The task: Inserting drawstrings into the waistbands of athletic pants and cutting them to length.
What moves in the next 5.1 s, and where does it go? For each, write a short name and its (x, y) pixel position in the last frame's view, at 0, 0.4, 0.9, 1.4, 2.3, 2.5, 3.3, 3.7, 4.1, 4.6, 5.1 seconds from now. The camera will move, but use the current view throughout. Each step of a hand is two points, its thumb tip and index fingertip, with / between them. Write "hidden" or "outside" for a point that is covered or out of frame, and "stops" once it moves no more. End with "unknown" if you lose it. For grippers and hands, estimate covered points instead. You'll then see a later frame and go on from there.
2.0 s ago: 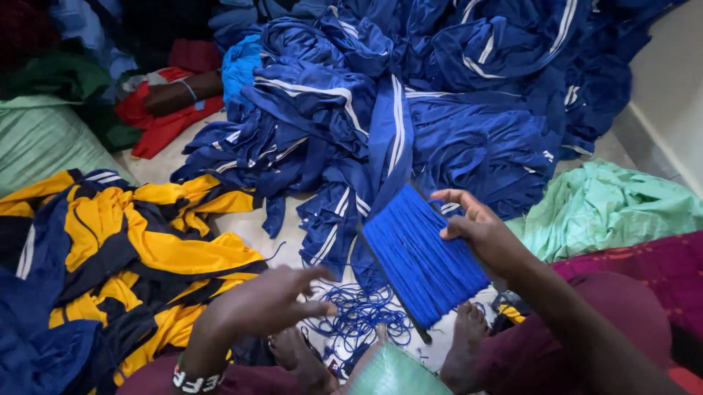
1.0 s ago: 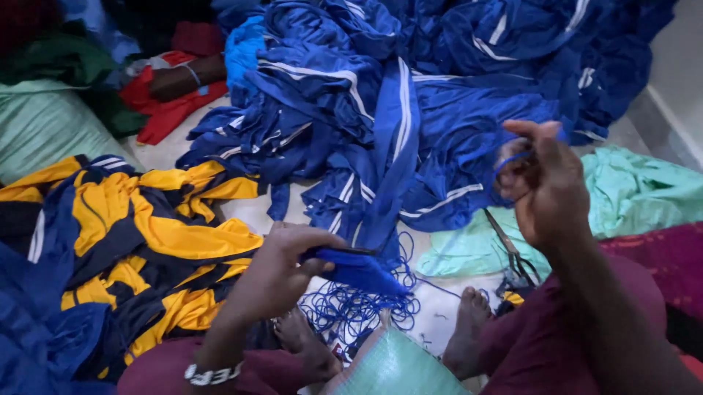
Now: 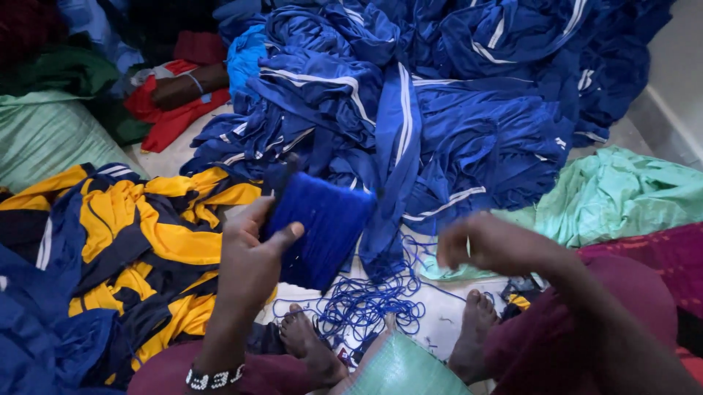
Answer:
flat spool of blue cord: (319, 228) (341, 258) (324, 224) (380, 253) (337, 218) (319, 226) (335, 241) (384, 241) (397, 190) (305, 205) (246, 299)
left hand: (296, 229)/(289, 201) (329, 238)/(324, 217) (295, 228)/(285, 186) (365, 277)/(377, 280) (341, 234)/(313, 212) (333, 236)/(305, 227) (329, 257)/(324, 250) (392, 276)/(384, 262) (378, 205)/(388, 203) (304, 211)/(293, 202) (230, 282)/(227, 287)
right hand: (451, 261)/(447, 266) (398, 242)/(389, 196) (413, 258)/(402, 236) (404, 218)/(393, 226) (432, 226)/(409, 185) (425, 266)/(394, 230) (407, 253)/(391, 233) (432, 201)/(410, 217) (450, 217)/(454, 214) (497, 267)/(507, 267) (505, 262)/(505, 266)

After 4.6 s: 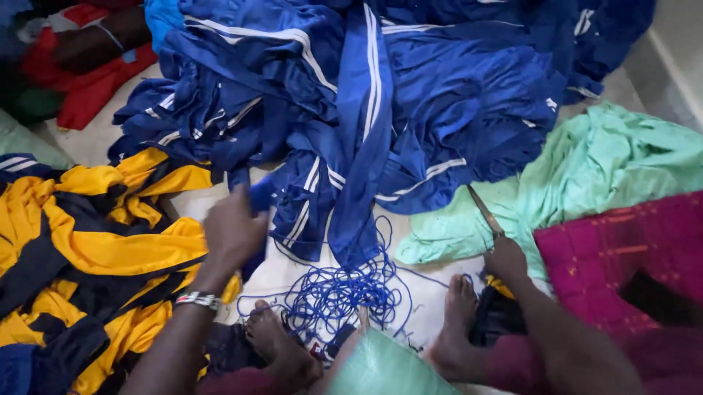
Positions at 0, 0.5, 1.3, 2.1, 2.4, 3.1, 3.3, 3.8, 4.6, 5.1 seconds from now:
flat spool of blue cord: (259, 214) (207, 315) hidden (162, 372) stops
loose blue drawstring cord: (343, 296) (343, 296) (343, 296) (301, 392) (305, 388) (314, 383) (304, 394) outside outside outside
long metal threading needle: hidden hidden hidden (429, 138) (422, 142) (339, 250) (322, 253) (294, 263) (330, 281) (329, 283)
left hand: (263, 214)/(250, 203) (187, 295)/(185, 299) (266, 288)/(253, 276) (352, 267)/(365, 285) (287, 244)/(312, 249) (310, 262)/(317, 256) (303, 266)/(309, 256) (319, 278)/(330, 272) (347, 305)/(362, 317) (342, 307)/(353, 322)
right hand: (485, 251)/(495, 249) (494, 248)/(494, 250) (450, 281)/(453, 278) (427, 169)/(441, 175) (418, 176)/(424, 177) (338, 265)/(342, 273) (390, 203)/(364, 176) (350, 262)/(339, 246) (347, 287)/(343, 280) (343, 292)/(334, 280)

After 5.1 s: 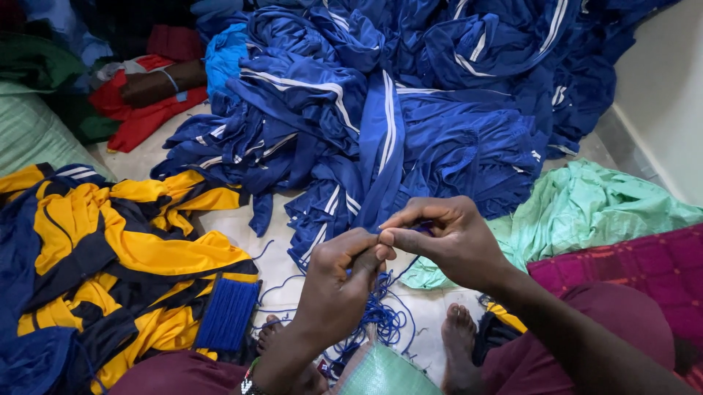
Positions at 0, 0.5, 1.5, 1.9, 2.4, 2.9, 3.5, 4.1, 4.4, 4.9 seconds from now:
loose blue drawstring cord: (379, 316) (380, 316) (379, 315) (381, 315) (381, 316) (372, 314) (366, 319) (366, 304) (361, 295) (355, 311)
long metal threading needle: (377, 235) (384, 236) (382, 240) hidden hidden hidden (364, 247) hidden hidden hidden
blue athletic pants with white stripes: (381, 146) (381, 146) (381, 146) (381, 146) (381, 146) (381, 146) (381, 146) (381, 146) (384, 142) (363, 213)
left hand: (386, 252)/(392, 264) (384, 259)/(391, 266) (381, 259)/(392, 261) (379, 259)/(390, 261) (381, 260)/(389, 265) (378, 256)/(379, 229) (375, 249)/(381, 245) (381, 242)/(378, 227) (370, 231)/(368, 229) (351, 208)/(362, 210)
right hand: (388, 239)/(380, 233) (394, 244)/(393, 243) (386, 242)/(389, 239) (384, 245)/(384, 241) (387, 245)/(382, 223) (397, 219)/(399, 191) (427, 192)/(432, 158) (414, 158)/(422, 180) (403, 154)/(409, 160) (360, 299)/(370, 288)

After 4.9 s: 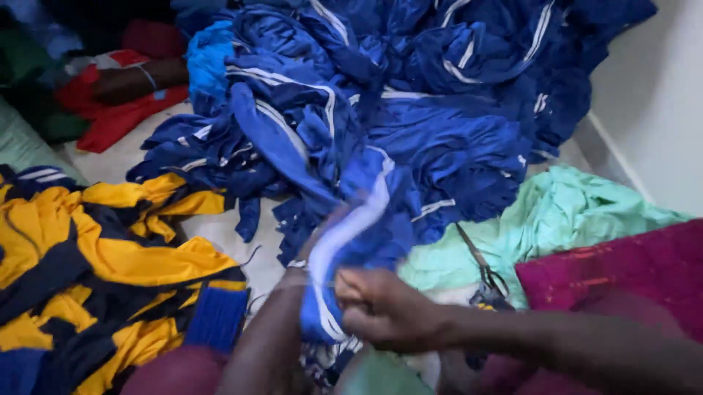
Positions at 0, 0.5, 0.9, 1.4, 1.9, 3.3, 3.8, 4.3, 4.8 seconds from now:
loose blue drawstring cord: (346, 326) (340, 345) (345, 363) (344, 345) (343, 360) (312, 366) (303, 367) (302, 368) (314, 371)
long metal threading needle: hidden (497, 179) hidden hidden hidden (431, 204) (397, 245) (396, 254) hidden
blue athletic pants with white stripes: (351, 225) (350, 261) (387, 278) (488, 248) (369, 295) outside outside hidden outside
left hand: (338, 215)/(348, 216) (342, 153)/(339, 144) (328, 117)/(327, 138) (362, 255)/(359, 262) (356, 189)/(358, 196) (379, 269)/(400, 241) (378, 278)/(398, 234) (382, 282)/(406, 242) (365, 255)/(364, 247)
right hand: (353, 317)/(363, 307) (483, 238)/(511, 235) (393, 188)/(410, 179) (515, 92)/(522, 101) (417, 258)/(422, 209) (467, 191)/(468, 232) (424, 226)/(455, 269) (404, 249)/(420, 247) (404, 232)/(406, 237)

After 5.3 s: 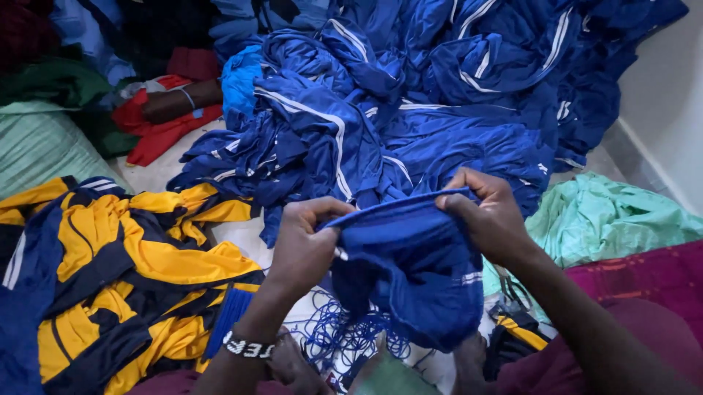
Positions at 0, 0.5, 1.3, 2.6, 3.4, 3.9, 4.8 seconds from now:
loose blue drawstring cord: (341, 331) (334, 336) (341, 347) (352, 328) (351, 340) (343, 334) (345, 351)
blue athletic pants with white stripes: (406, 263) (407, 283) (413, 287) (405, 251) (404, 277) (406, 259) (407, 298)
left hand: (336, 234)/(361, 222) (360, 255)/(389, 228) (402, 243)/(388, 266) (331, 235)/(360, 216) (394, 243)/(398, 240) (359, 245)/(386, 235) (403, 251)/(397, 240)
right hand: (437, 202)/(441, 205) (392, 240)/(394, 219) (452, 205)/(397, 237) (438, 200)/(445, 198) (393, 224)/(402, 226) (426, 198)/(432, 199) (392, 228)/(400, 242)

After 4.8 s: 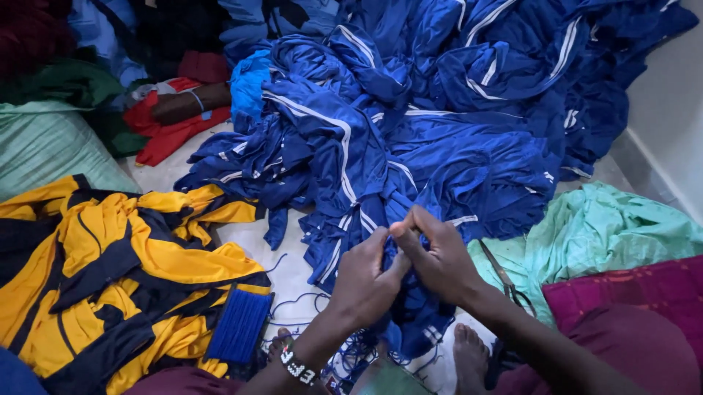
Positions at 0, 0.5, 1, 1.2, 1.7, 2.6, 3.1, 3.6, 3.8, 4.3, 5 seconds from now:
loose blue drawstring cord: (349, 353) (350, 334) (334, 337) (332, 347) (337, 340) (337, 349) (331, 344) (336, 354) (343, 357) (343, 345) (328, 363)
blue athletic pants with white stripes: (412, 302) (406, 236) (402, 272) (400, 301) (398, 258) (406, 279) (401, 266) (405, 294) (406, 295) (404, 242) (403, 292)
left hand: (408, 255)/(402, 243) (353, 195)/(334, 240) (379, 239)/(381, 240) (397, 255)/(397, 252) (345, 241)/(375, 220) (390, 247)/(397, 245) (337, 243)/(368, 226) (395, 252)/(398, 261) (409, 251)/(404, 269) (368, 211)/(348, 246) (394, 254)/(396, 244)
right hand: (397, 232)/(405, 246) (507, 147)/(519, 186) (415, 220)/(431, 222) (380, 255)/(371, 237) (444, 200)/(451, 200) (421, 221)/(429, 217) (421, 212)/(430, 203) (393, 231)/(411, 238) (418, 219)/(408, 246) (509, 153)/(502, 168) (381, 265)/(379, 230)

